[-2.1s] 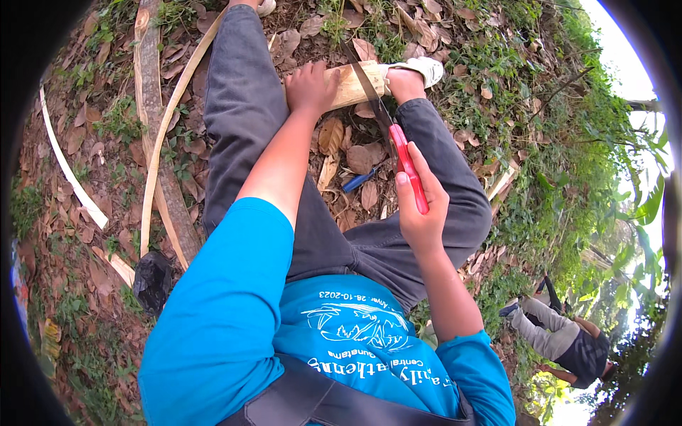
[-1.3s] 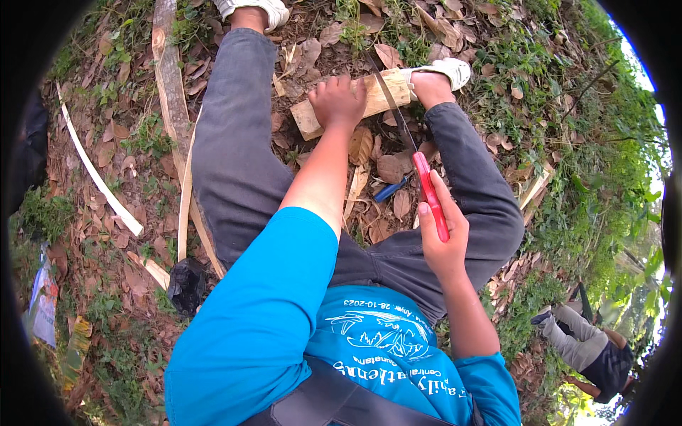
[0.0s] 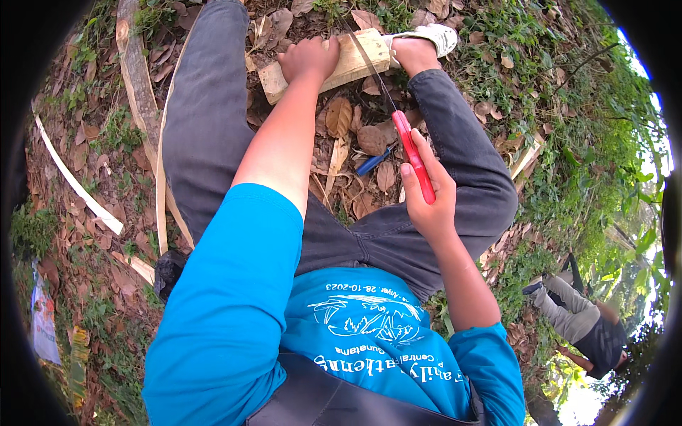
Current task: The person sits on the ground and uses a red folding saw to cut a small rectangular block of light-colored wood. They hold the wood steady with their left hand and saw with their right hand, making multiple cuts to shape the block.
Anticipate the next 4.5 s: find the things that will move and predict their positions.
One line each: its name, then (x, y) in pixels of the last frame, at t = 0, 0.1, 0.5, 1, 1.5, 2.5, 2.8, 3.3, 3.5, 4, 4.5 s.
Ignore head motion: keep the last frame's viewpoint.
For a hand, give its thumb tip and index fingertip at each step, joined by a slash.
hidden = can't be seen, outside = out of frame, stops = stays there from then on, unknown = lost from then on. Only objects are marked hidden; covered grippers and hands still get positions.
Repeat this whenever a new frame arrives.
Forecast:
red-handled hand saw: (396, 113) (397, 113) (412, 131) (394, 86) (391, 82) (406, 148) (384, 71) (406, 140) (404, 162) (404, 160) (400, 176)
light-colored wood block: (325, 65) (324, 62) (322, 58) (321, 61) (323, 61) (323, 64) (326, 64) (324, 68) (326, 80) (325, 80) (328, 97)
left hand: (334, 39)/(318, 43) (332, 36)/(317, 40) (328, 33)/(315, 39) (328, 34)/(315, 40) (330, 31)/(316, 42) (329, 32)/(315, 41) (336, 35)/(319, 43) (333, 43)/(320, 47) (338, 52)/(325, 58) (339, 104)/(332, 51) (342, 121)/(326, 71)
right hand: (405, 167)/(415, 131) (406, 169)/(416, 133) (426, 191)/(436, 153) (409, 135)/(414, 103) (407, 130)/(413, 99) (414, 197)/(426, 160) (392, 108)/(400, 80) (415, 197)/(426, 162) (410, 220)/(423, 183) (408, 216)/(420, 182) (404, 231)/(419, 190)

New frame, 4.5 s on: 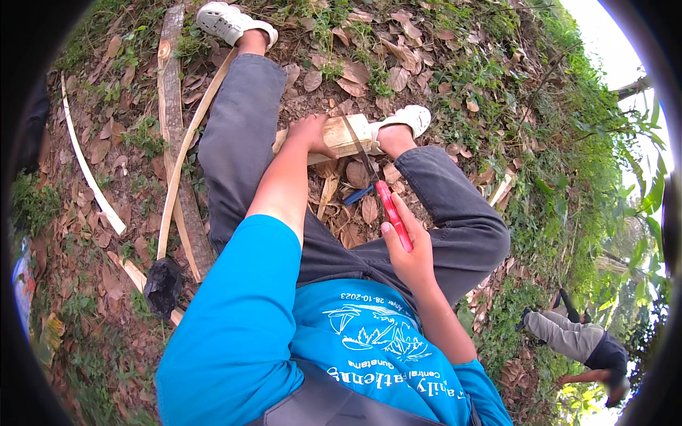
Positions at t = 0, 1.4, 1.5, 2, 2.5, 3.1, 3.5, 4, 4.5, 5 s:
red-handled hand saw: (378, 181) (389, 187) (380, 178) (367, 160) (367, 167) (371, 170) (367, 180) (367, 178) (384, 197) (382, 187)
light-colored wood block: (323, 140) (326, 141) (323, 146) (322, 149) (321, 150) (324, 152) stops
left hand: (334, 159)/(322, 118) (335, 163)/(321, 115) (335, 169)/(324, 119) (341, 166)/(319, 122) (339, 163)/(308, 133) (339, 168)/(319, 135) stops
right hand: (384, 226)/(394, 193) (402, 232)/(410, 201) (393, 222)/(400, 192) (379, 199)/(386, 171) (380, 201)/(380, 173) (386, 205)/(387, 177) (376, 215)/(378, 183) (380, 218)/(381, 187) (401, 241)/(402, 207) (404, 226)/(403, 192)

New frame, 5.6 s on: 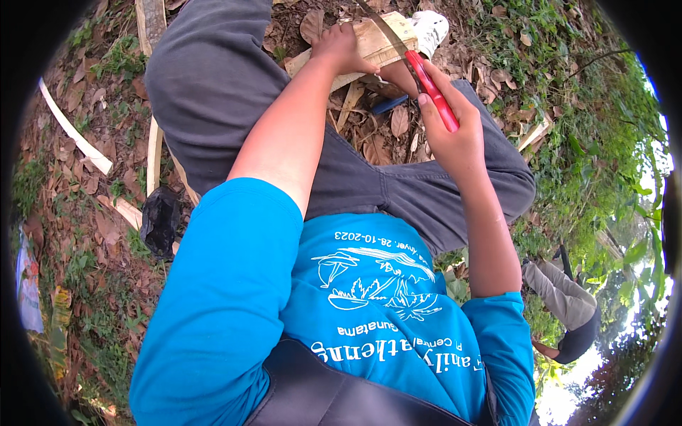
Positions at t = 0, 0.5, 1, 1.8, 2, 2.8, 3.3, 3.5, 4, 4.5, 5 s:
red-handled hand saw: (411, 59) (415, 81) (432, 111) (402, 54) (410, 65) (428, 105) (427, 103) (409, 61) (425, 101) (432, 121) (440, 73)
light-colored wood block: (353, 52) (351, 52) (352, 53) (354, 54) (351, 55) (349, 55) (349, 55) (354, 55) (351, 54) (354, 57) (372, 63)
left hand: (374, 72)/(346, 26) (372, 71)/(345, 25) (371, 72)/(343, 28) (371, 73)/(346, 28) (368, 72)/(343, 29) (366, 74)/(341, 30) (367, 73)/(344, 31) (370, 76)/(349, 31) (371, 77)/(347, 30) (375, 78)/(351, 33) (378, 78)/(390, 39)
right hand: (425, 104)/(429, 68) (428, 127)/(435, 91) (441, 159)/(449, 123) (410, 96)/(417, 64) (417, 111)/(424, 79) (435, 149)/(442, 116) (436, 145)/(442, 113) (421, 99)/(424, 68) (433, 147)/(440, 110) (442, 169)/(450, 132) (439, 115)/(452, 82)

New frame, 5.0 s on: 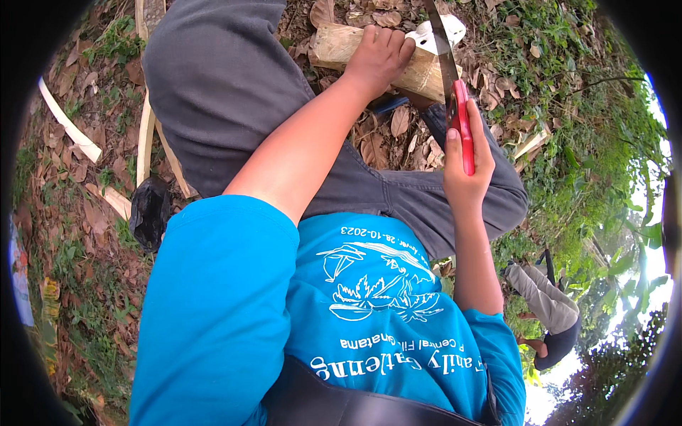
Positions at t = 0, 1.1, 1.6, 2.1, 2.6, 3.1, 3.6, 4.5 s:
red-handled hand saw: (455, 85) (505, 113) (479, 123) (476, 136) (457, 107) (415, 90) (420, 90) (438, 96)
light-colored wood block: (382, 62) (376, 42) (333, 29) (332, 34) (335, 41) stops
left hand: (385, 77)/(404, 39) (382, 70)/(388, 22) (345, 48)/(336, 4) (325, 51)/(324, 14) outside outside outside (262, 21)/outside
right hand: (449, 127)/(466, 96) (500, 164)/(517, 136) (473, 181)/(489, 151) (463, 193)/(481, 153) (448, 173)/(460, 125) (431, 169)/(431, 119) (434, 170)/(431, 121) (437, 168)/(441, 120)

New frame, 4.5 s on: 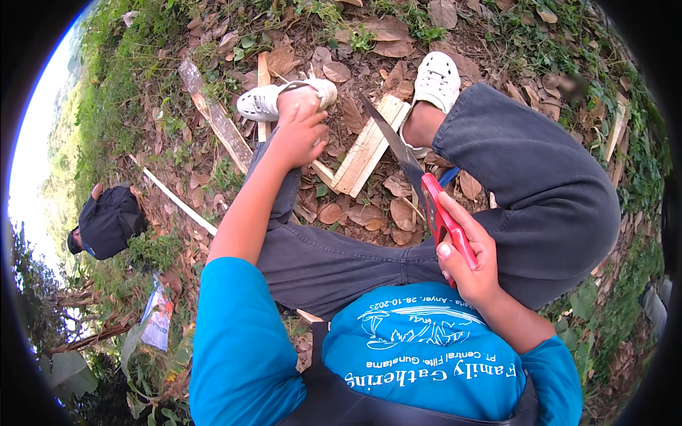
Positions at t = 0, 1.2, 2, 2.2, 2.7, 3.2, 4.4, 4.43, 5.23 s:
red-handled hand saw: (423, 179) (457, 201) (417, 192) (401, 187) (382, 182) (378, 162) (388, 162) stops
light-colored wood block: (371, 145) (363, 123) (317, 142) (315, 141) (310, 131) (328, 126) stops
left hand: (316, 147)/(323, 120) (352, 151)/(333, 107) (314, 165)/(305, 122) (317, 159)/(302, 122) (332, 146)/(303, 117) (350, 135)/(316, 108) (353, 133)/(325, 115) stops
right hand: (438, 248)/(441, 196) (473, 253)/(471, 198) (450, 251)/(448, 199) (438, 248)/(434, 198) (418, 239)/(410, 198) (419, 201)/(404, 175) (413, 194)/(399, 179) (413, 195)/(399, 180) (406, 199)/(394, 184)

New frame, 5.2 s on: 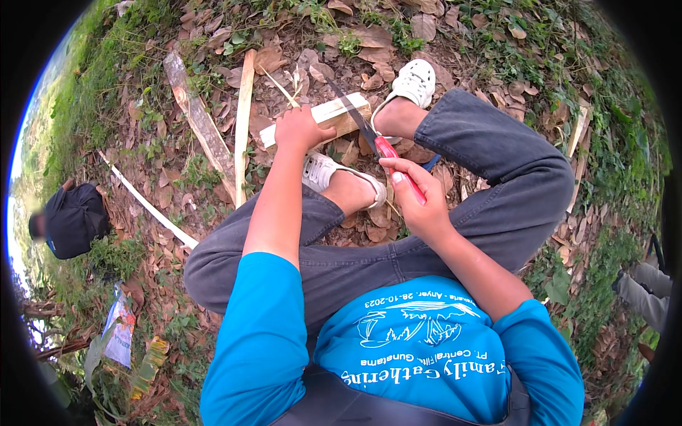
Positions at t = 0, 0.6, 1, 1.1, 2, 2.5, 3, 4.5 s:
red-handled hand saw: (376, 140) (379, 145) (375, 140) (374, 140) (383, 144) (385, 142) (385, 149) (387, 153)
right hand: (395, 177)/(382, 165) (399, 180)/(386, 166) (399, 172)/(386, 156) (399, 172)/(386, 159) (402, 175)/(390, 161) (408, 175)/(395, 162) (408, 189)/(394, 174) (413, 193)/(400, 181)

